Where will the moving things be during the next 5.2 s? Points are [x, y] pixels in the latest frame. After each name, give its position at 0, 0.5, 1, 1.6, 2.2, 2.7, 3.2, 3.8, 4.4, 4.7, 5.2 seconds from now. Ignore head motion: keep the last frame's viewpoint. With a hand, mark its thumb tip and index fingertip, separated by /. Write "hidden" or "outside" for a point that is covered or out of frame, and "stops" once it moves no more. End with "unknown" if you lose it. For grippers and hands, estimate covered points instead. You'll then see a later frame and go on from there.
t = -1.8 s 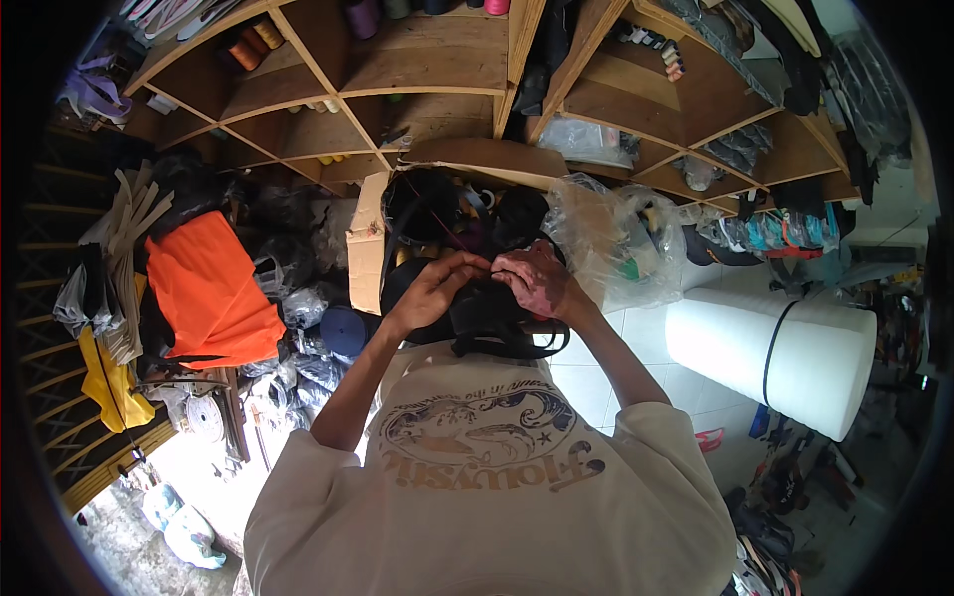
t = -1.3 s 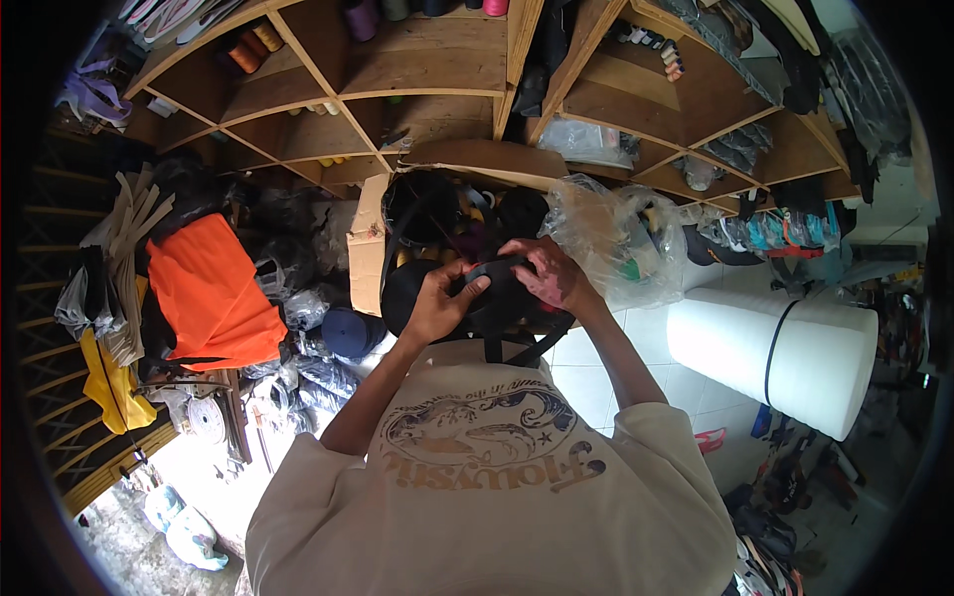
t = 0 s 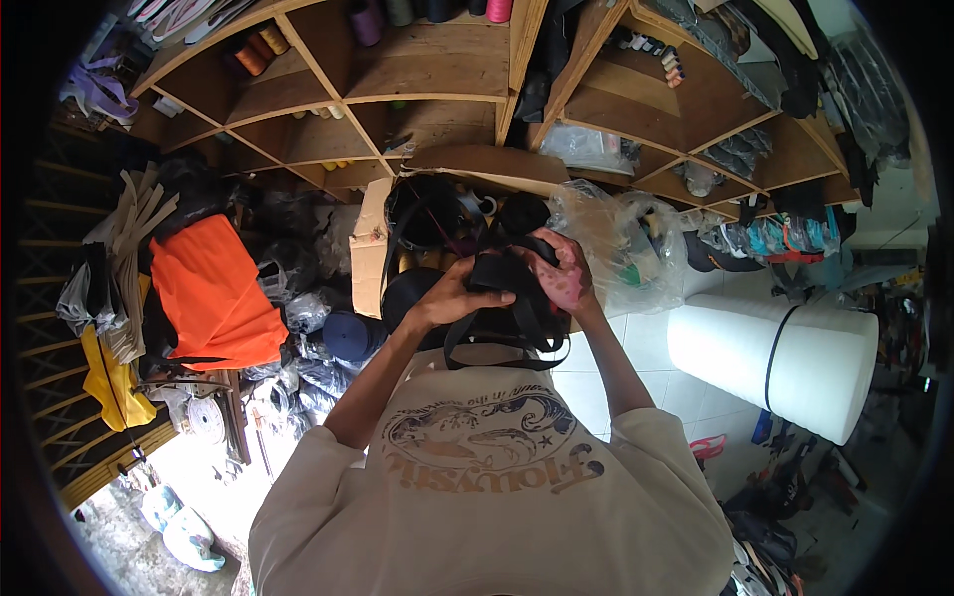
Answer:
tangled black webbing straps: [504, 277] [505, 274] [493, 264] [491, 267] [485, 275] [480, 262] [486, 255] [492, 251] [486, 237] stops
left hand: [512, 301]/[512, 266] [514, 292]/[517, 288] [495, 274]/[494, 287] [495, 282]/[493, 266] [483, 280]/[480, 291] [463, 270]/[466, 241] [460, 288]/[478, 268] [458, 253]/[467, 237] [492, 261]/[481, 259] [481, 259]/[475, 268] [455, 258]/[457, 267]
right hand: [521, 253]/[523, 247] [529, 250]/[527, 245] [518, 240]/[529, 221] [514, 237]/[528, 231] [505, 239]/[518, 237] [503, 250]/[512, 241] [509, 250]/[517, 230] [515, 235]/[511, 239] [505, 230]/[515, 222] [497, 236]/[513, 220] [519, 226]/[523, 219]

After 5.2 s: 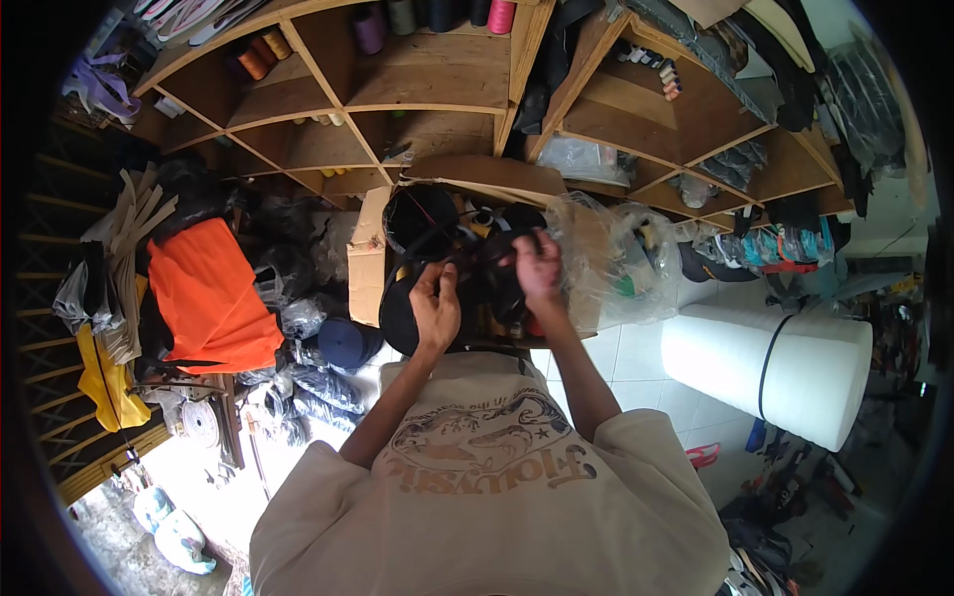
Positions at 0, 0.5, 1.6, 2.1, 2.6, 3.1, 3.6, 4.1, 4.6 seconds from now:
tangled black webbing straps: [490, 253] [495, 257] [480, 239] [472, 244] [481, 249] [487, 261] [488, 238] [485, 211] [485, 205]
left hand: [456, 268]/[458, 277] [466, 250]/[455, 241] [478, 256]/[470, 253] [433, 245]/[426, 245] [461, 252]/[455, 249] [462, 261]/[457, 261] [445, 237]/[435, 240] [420, 202]/[413, 205] [424, 222]/[416, 213]
right hand: [520, 238]/[524, 231] [519, 238]/[515, 244] [515, 276]/[518, 273] [522, 286]/[524, 285] [526, 289]/[525, 258] [527, 298]/[509, 269] [553, 239]/[558, 225] [567, 228]/[577, 200] [589, 206]/[584, 174]

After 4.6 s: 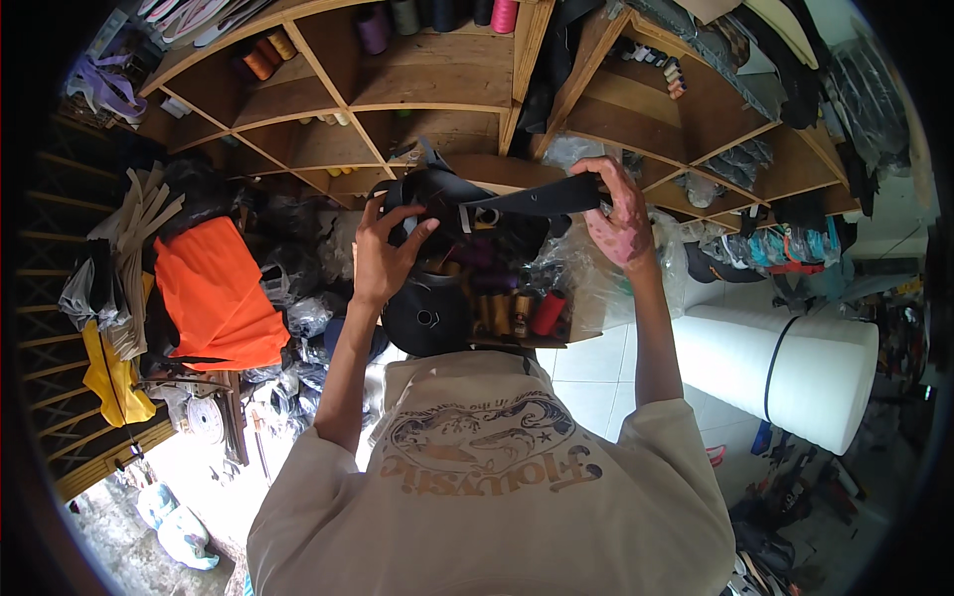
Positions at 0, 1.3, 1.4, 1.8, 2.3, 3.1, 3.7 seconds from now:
tangled black webbing straps: [484, 203] [485, 205] [484, 207] [476, 210] [464, 212] [447, 228] [446, 222]
left hand: [424, 221]/[417, 211] [420, 238]/[428, 193] [423, 238]/[428, 193] [420, 230]/[420, 190] [437, 225]/[419, 190] [447, 225]/[428, 193] [443, 250]/[442, 266]
right hand: [588, 202]/[582, 171] [567, 199]/[592, 178] [566, 202]/[591, 175] [576, 213]/[587, 179] [529, 231]/[535, 210] [439, 273]/[456, 257] [455, 279]/[456, 268]

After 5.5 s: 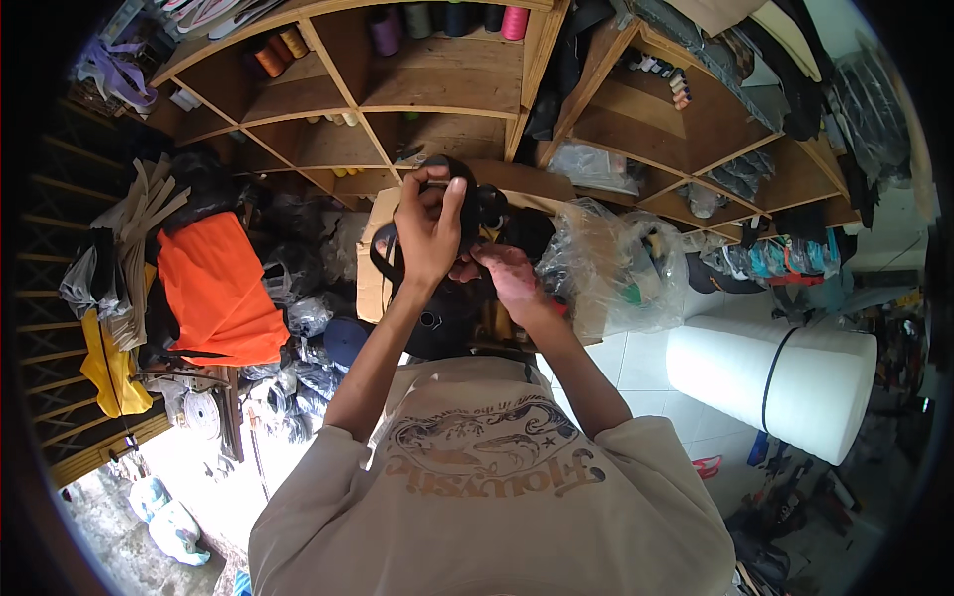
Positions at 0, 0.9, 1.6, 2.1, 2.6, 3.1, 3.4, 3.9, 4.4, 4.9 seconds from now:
tangled black webbing straps: [461, 221] [437, 223] [417, 258] [417, 242] [447, 256] [458, 274] [455, 278] [448, 281] [465, 287] [461, 287]
left hand: [457, 183]/[445, 175] [411, 184]/[403, 191] [338, 167]/[356, 168] [359, 187]/[386, 188] [412, 211]/[399, 224] [439, 252]/[431, 270] [421, 256]/[418, 274] [395, 241]/[397, 248] [457, 254]/[457, 268] [454, 246]/[443, 262]
right hand: [475, 247]/[463, 259] [462, 284]/[461, 301] [470, 342]/[472, 330] [449, 250]/[459, 239] [473, 226]/[460, 228] [453, 246]/[455, 232] [470, 241]/[459, 239] [474, 257]/[471, 259] [471, 262]/[467, 258] [473, 254]/[472, 252]

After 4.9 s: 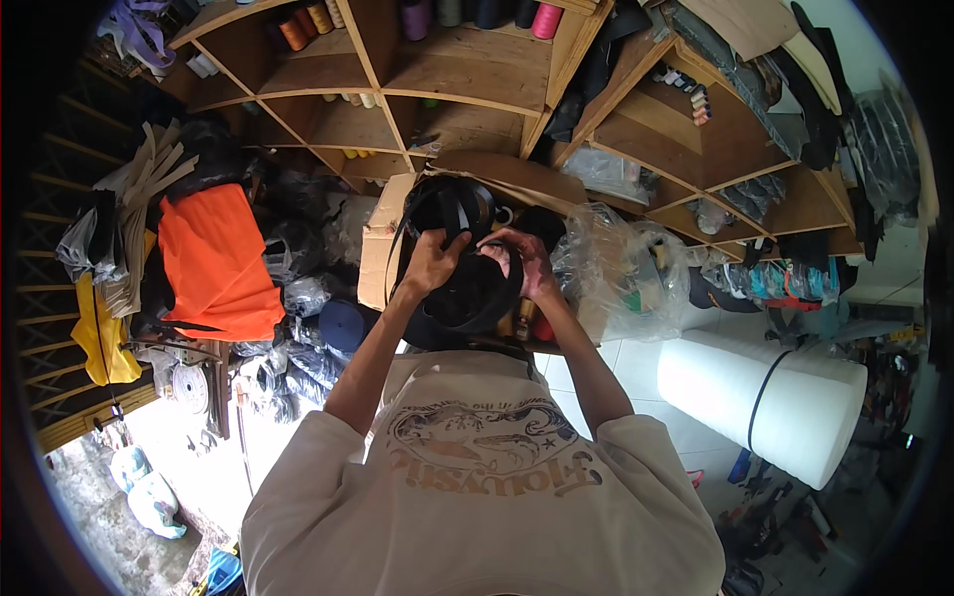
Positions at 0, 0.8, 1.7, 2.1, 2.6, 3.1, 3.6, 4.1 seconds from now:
tangled black webbing straps: [471, 279] [634, 395] [508, 239] [481, 209] [468, 236] [467, 248] [467, 246] [454, 260]
left hand: [468, 237]/[455, 251] [395, 212]/[395, 220] [387, 220]/[371, 235] [469, 279]/[451, 231] [463, 279]/[457, 274] [456, 268]/[451, 271] [453, 268]/[455, 275] [364, 225]/[356, 254]
right hand: [488, 246]/[487, 244] [571, 313]/[568, 312] [557, 185]/[529, 176] [483, 127]/[481, 155] [516, 145]/[511, 145] [481, 281]/[484, 236] [473, 266]/[479, 241] [484, 273]/[489, 252]

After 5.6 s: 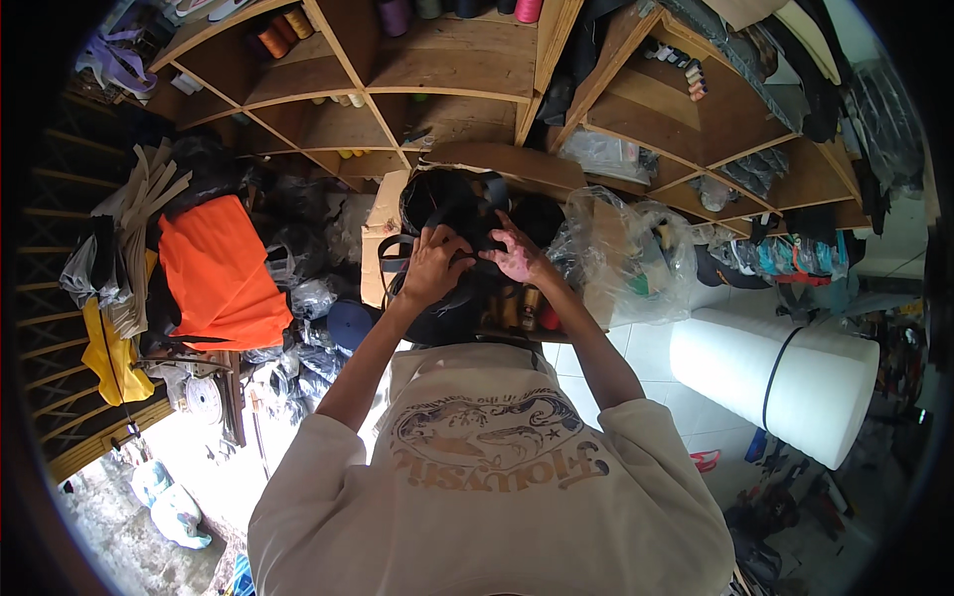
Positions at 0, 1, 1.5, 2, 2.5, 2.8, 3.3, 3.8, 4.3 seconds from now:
left hand: [468, 263]/[467, 250] [483, 286]/[477, 269] [463, 279]/[461, 258] [476, 278]/[483, 244] [477, 276]/[470, 258] [473, 262]/[460, 260] stops
right hand: [479, 255]/[492, 237] [490, 248]/[501, 232] [502, 237]/[513, 224] [509, 231]/[512, 229] [505, 235]/[492, 228] [498, 228]/[496, 223] [506, 231]/[503, 217] [486, 221]/[485, 216] [488, 266]/[488, 261]

